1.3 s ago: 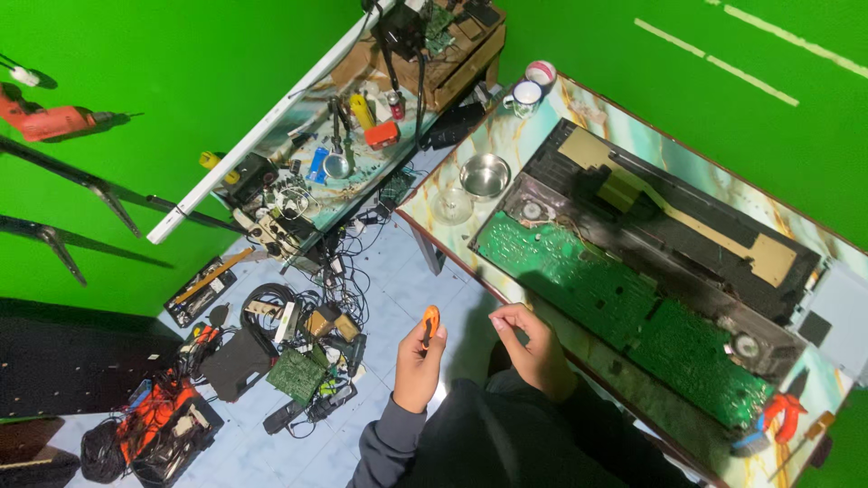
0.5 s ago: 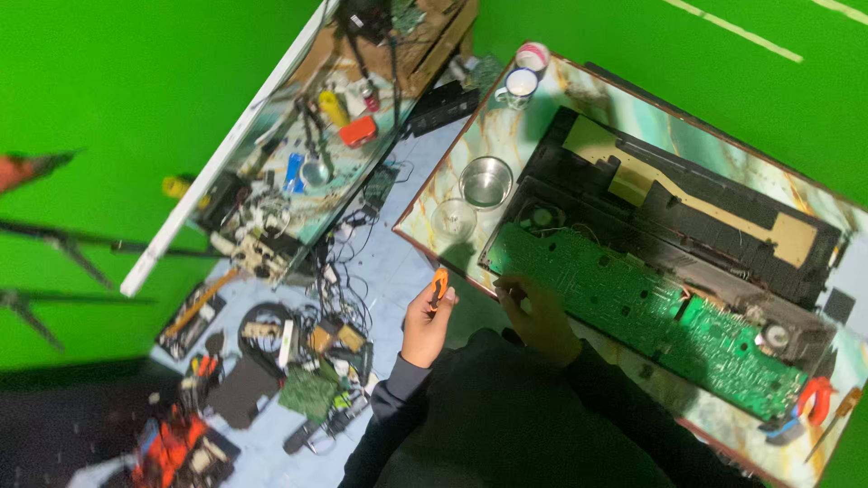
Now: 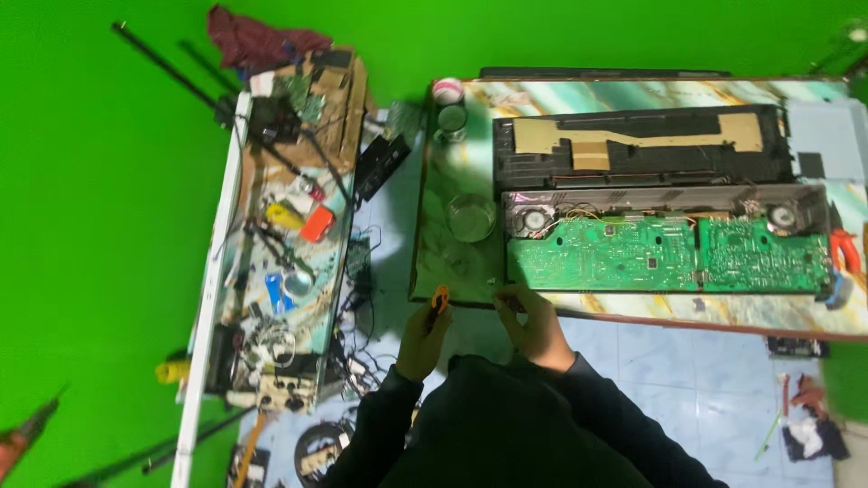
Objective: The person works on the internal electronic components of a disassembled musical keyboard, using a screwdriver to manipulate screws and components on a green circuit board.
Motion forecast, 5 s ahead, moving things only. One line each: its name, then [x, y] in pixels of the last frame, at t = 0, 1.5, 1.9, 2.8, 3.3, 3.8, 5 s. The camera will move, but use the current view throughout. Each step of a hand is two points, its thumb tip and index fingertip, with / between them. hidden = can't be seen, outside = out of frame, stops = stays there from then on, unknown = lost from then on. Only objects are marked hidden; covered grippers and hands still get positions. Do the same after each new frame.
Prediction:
long screwdriver with orange and black handle: [437, 306] [476, 187] [475, 185] [482, 223] [484, 226] [484, 232] [491, 207]
left hand: [448, 312]/[448, 316] [481, 196]/[479, 207] [480, 191]/[477, 198] [480, 228]/[473, 231] [488, 230]/[482, 233] [486, 237]/[479, 239] [502, 199]/[496, 207]
right hand: [499, 306]/[498, 294] [513, 212]/[517, 208] [516, 198]/[516, 198] [490, 232]/[496, 232] [487, 242]/[495, 230] [484, 237]/[490, 233] [504, 204]/[511, 196]

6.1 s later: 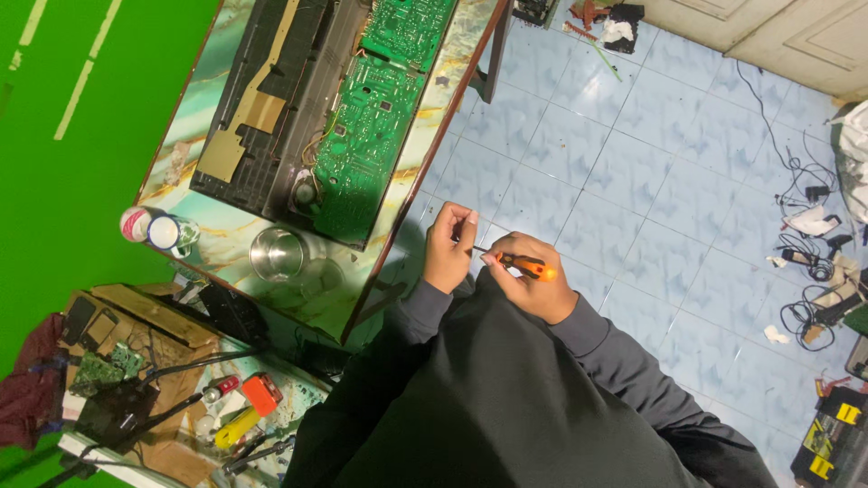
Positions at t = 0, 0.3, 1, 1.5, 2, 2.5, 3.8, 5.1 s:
long screwdriver with orange and black handle: [513, 262] [527, 227] [546, 144] [636, 39] outside outside outside outside
left hand: [477, 214]/[471, 221] [466, 172]/[462, 175] [442, 98]/[447, 98] [502, 27]/[509, 36] outside outside outside outside
right hand: [488, 260]/[494, 256] [481, 204]/[486, 201] [471, 116]/[459, 109] [526, 34]/[518, 26] outside outside outside outside

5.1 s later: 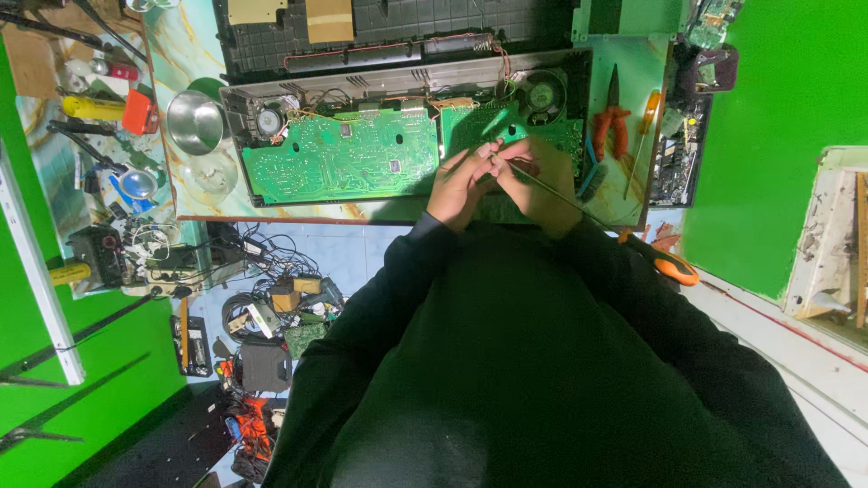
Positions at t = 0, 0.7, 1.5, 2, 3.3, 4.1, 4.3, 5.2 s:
long screwdriver with orange and black handle: [608, 228] [606, 228] [564, 213] [536, 204] [497, 199] [540, 165] [539, 167] [494, 182]
small metal screw: [494, 153] [495, 154] [473, 144] [465, 148] hidden hidden hidden hidden
left hand: [478, 153]/[493, 147] [485, 157]/[498, 148] [445, 151]/[438, 138] [448, 159]/[445, 134] [445, 158]/[445, 137] [446, 156]/[442, 128] stops
right hand: [495, 163]/[501, 157] [496, 165]/[503, 158] [482, 156]/[487, 151] [468, 155]/[476, 148] [464, 154]/[469, 148] [467, 144]/[473, 142] [465, 143]/[471, 141] [462, 147]/[466, 142]

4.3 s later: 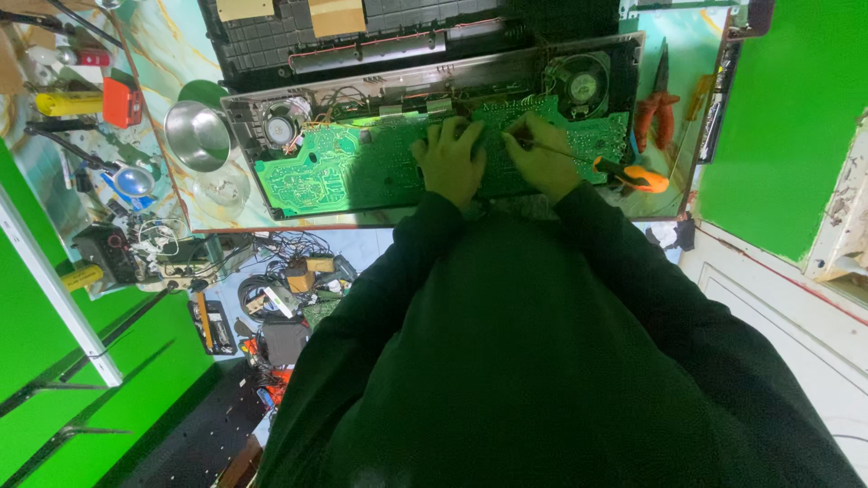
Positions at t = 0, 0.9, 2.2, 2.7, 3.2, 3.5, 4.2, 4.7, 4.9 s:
long screwdriver with orange and black handle: [590, 161] [536, 176] [514, 172] [512, 161] [506, 142] [516, 147] [504, 170] [505, 189] [504, 190]
left hand: [481, 148]/[479, 125] [486, 147]/[481, 123] [498, 175]/[512, 158] [496, 168]/[509, 147] [493, 149]/[499, 131] [506, 161]/[510, 133] [492, 174]/[489, 150] [492, 181]/[500, 155] [508, 195]/[503, 166]
right hand: [505, 137]/[511, 134] [498, 139]/[502, 133] [498, 153]/[500, 142] [497, 151]/[499, 139] [499, 149]/[494, 124] [494, 149]/[490, 126] [502, 166]/[507, 128] [518, 207]/[507, 183] [496, 216]/[513, 184]

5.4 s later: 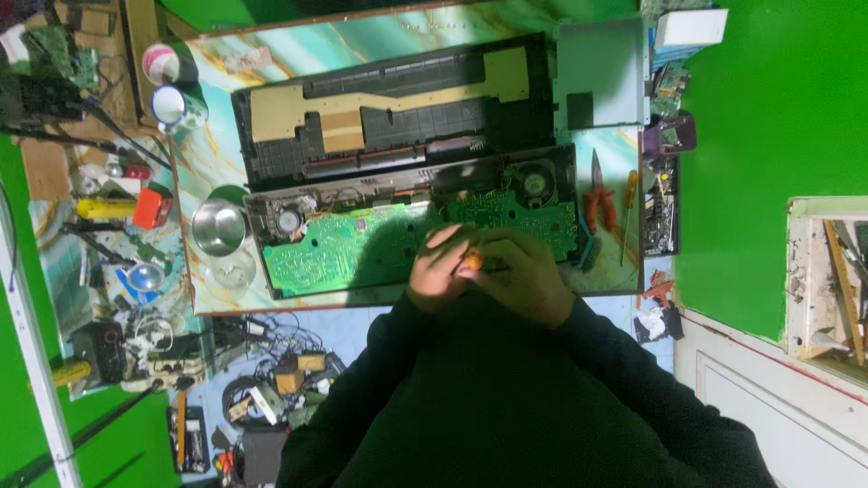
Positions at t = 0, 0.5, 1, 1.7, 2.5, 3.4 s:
right hand: [465, 272]/[474, 248] [473, 269]/[478, 243] [475, 267]/[474, 245] [473, 259]/[467, 238] [474, 257]/[469, 240] [487, 259]/[475, 246]

